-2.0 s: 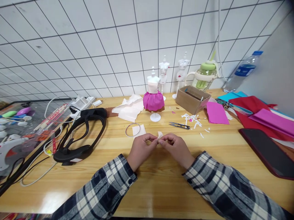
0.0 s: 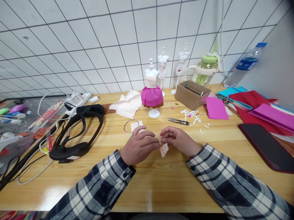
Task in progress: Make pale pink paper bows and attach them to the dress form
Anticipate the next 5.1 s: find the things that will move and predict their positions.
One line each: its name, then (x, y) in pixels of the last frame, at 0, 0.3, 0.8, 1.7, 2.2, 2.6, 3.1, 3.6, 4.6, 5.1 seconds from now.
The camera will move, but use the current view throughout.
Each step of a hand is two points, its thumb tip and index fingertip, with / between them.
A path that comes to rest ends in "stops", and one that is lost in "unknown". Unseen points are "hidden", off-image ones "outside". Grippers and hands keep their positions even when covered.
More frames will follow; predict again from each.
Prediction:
pleated pale pink paper bow piece: (164, 149) (163, 150) (161, 145) (157, 135) (154, 137) (156, 135) (156, 137) (156, 137) (160, 138) (158, 139)
left hand: (155, 145)/(161, 146) (157, 146)/(159, 148) (158, 144)/(154, 148) (157, 140)/(158, 138) (148, 127)/(149, 126) (159, 138)/(155, 136) (159, 137)/(156, 136) (158, 137)/(155, 133) (161, 140)/(158, 130) (160, 140)/(160, 130)
right hand: (162, 141)/(161, 135) (166, 142)/(163, 141) (162, 143)/(163, 148) (161, 138)/(162, 132) (160, 138)/(162, 133) (162, 136)/(164, 132) (161, 139)/(162, 135) (160, 140)/(162, 135) (161, 139)/(163, 130) (160, 141)/(161, 131)

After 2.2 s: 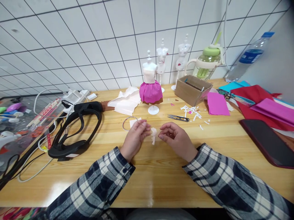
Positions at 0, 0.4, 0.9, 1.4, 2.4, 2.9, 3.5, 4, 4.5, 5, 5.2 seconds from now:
pleated pale pink paper bow piece: (153, 134) (156, 132) (155, 135) (156, 134) (160, 135) (157, 136) (159, 144) (156, 143) (160, 136) (159, 135) (157, 133)
left hand: (147, 124)/(148, 123) (158, 135)/(155, 133) (158, 134)/(155, 133) (157, 134)/(154, 130) (160, 137)/(157, 128) (160, 137)/(159, 127) (159, 148)/(161, 126) (156, 139)/(160, 128) (159, 141)/(159, 139) (159, 137)/(157, 138) (158, 134)/(156, 135)
right hand: (159, 136)/(161, 130) (161, 133)/(164, 129) (160, 136)/(161, 132) (160, 137)/(161, 132) (161, 136)/(162, 127) (159, 138)/(160, 128) (159, 147)/(156, 129) (159, 143)/(159, 140) (159, 139)/(160, 138) (160, 136)/(162, 135) (159, 136)/(161, 134)

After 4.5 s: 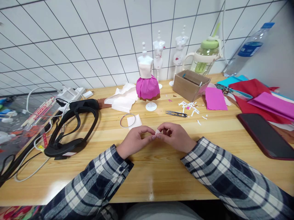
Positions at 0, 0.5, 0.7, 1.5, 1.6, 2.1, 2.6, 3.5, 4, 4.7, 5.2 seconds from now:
pleated pale pink paper bow piece: (157, 133) (156, 131) (155, 129) (155, 130) (156, 129) (155, 129) (153, 135) (157, 136) (155, 133) (148, 124) (151, 127)
black thread snips: (177, 114) (177, 114) (177, 114) (177, 114) (177, 114) (177, 114) (177, 114) (177, 114) (175, 118) (160, 124) (158, 131)
left hand: (157, 137)/(156, 136) (156, 133)/(154, 134) (155, 130)/(153, 131) (156, 131)/(154, 134) (156, 131)/(154, 134) (155, 130)/(153, 133) (157, 135)/(156, 137) (158, 140)/(157, 141) (157, 137)/(155, 136) (150, 127)/(149, 125) (153, 129)/(152, 129)
right hand: (156, 135)/(158, 134) (157, 132)/(159, 132) (156, 132)/(159, 130) (158, 133)/(156, 123) (159, 132)/(156, 127) (158, 132)/(157, 123) (158, 136)/(154, 134) (164, 129)/(164, 124) (178, 120)/(178, 120) (162, 129)/(158, 124) (155, 133)/(153, 135)

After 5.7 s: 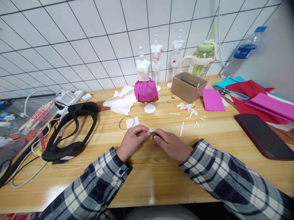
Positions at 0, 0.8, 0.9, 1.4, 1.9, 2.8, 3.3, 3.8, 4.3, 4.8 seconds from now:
pleated pale pink paper bow piece: (151, 131) (152, 133) (152, 132) (152, 133) (152, 129) (153, 129) (150, 130) (153, 135) (157, 137) (157, 141)
black thread snips: (157, 134) (158, 135) (157, 135) (157, 134) (166, 128) (169, 133) (168, 131) (171, 126) (167, 131) (167, 136)
left hand: (151, 133)/(150, 133) (154, 135)/(153, 137) (154, 135)/(153, 136) (155, 135)/(154, 136) (152, 133)/(155, 125) (155, 133)/(162, 133) (154, 135)/(153, 131) (152, 133)/(150, 133) (158, 142)/(156, 137) (158, 145)/(156, 139)
right hand: (154, 137)/(156, 141) (153, 138)/(155, 142) (153, 138)/(153, 142) (154, 135)/(155, 142) (156, 135)/(153, 127) (158, 134)/(158, 137) (157, 135)/(162, 134) (160, 130)/(157, 125) (155, 141)/(157, 136) (156, 143)/(157, 142)

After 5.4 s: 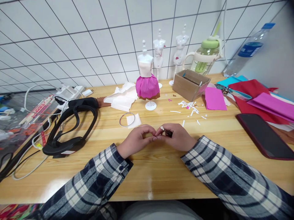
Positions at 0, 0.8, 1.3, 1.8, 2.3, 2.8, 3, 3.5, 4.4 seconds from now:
pleated pale pink paper bow piece: (156, 137) (152, 127) (153, 128) (153, 128) (154, 128) (154, 126) (151, 126) (149, 126) (146, 123)
black thread snips: (167, 132) (157, 129) (156, 130) (156, 129) (155, 129) (156, 127) (167, 125) (170, 122) (192, 129)
left hand: (158, 138)/(157, 137) (153, 127)/(152, 129) (155, 129)/(153, 129) (155, 130)/(154, 129) (155, 130)/(153, 129) (155, 128)/(153, 128) (154, 128)/(153, 124) (155, 130)/(152, 123) (145, 128)/(148, 118)
right hand: (158, 137)/(156, 134) (156, 132)/(159, 137) (155, 133)/(159, 137) (154, 133)/(159, 139) (154, 132)/(156, 138) (156, 129)/(156, 136) (162, 128)/(164, 129) (167, 125)/(165, 112) (174, 114)/(172, 114)

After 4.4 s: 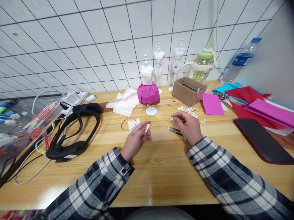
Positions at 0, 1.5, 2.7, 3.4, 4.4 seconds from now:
thin pale pink paper strip: (169, 122) (157, 131) (161, 124) stops
left hand: (147, 133)/(150, 123) (156, 133)/(147, 133) (154, 133)/(149, 131) (150, 135)/(148, 132) (154, 130)/(147, 132)
right hand: (174, 119)/(172, 118) (163, 129)/(163, 129) (172, 121)/(171, 120) (167, 124)/(163, 121) (173, 118)/(168, 112)

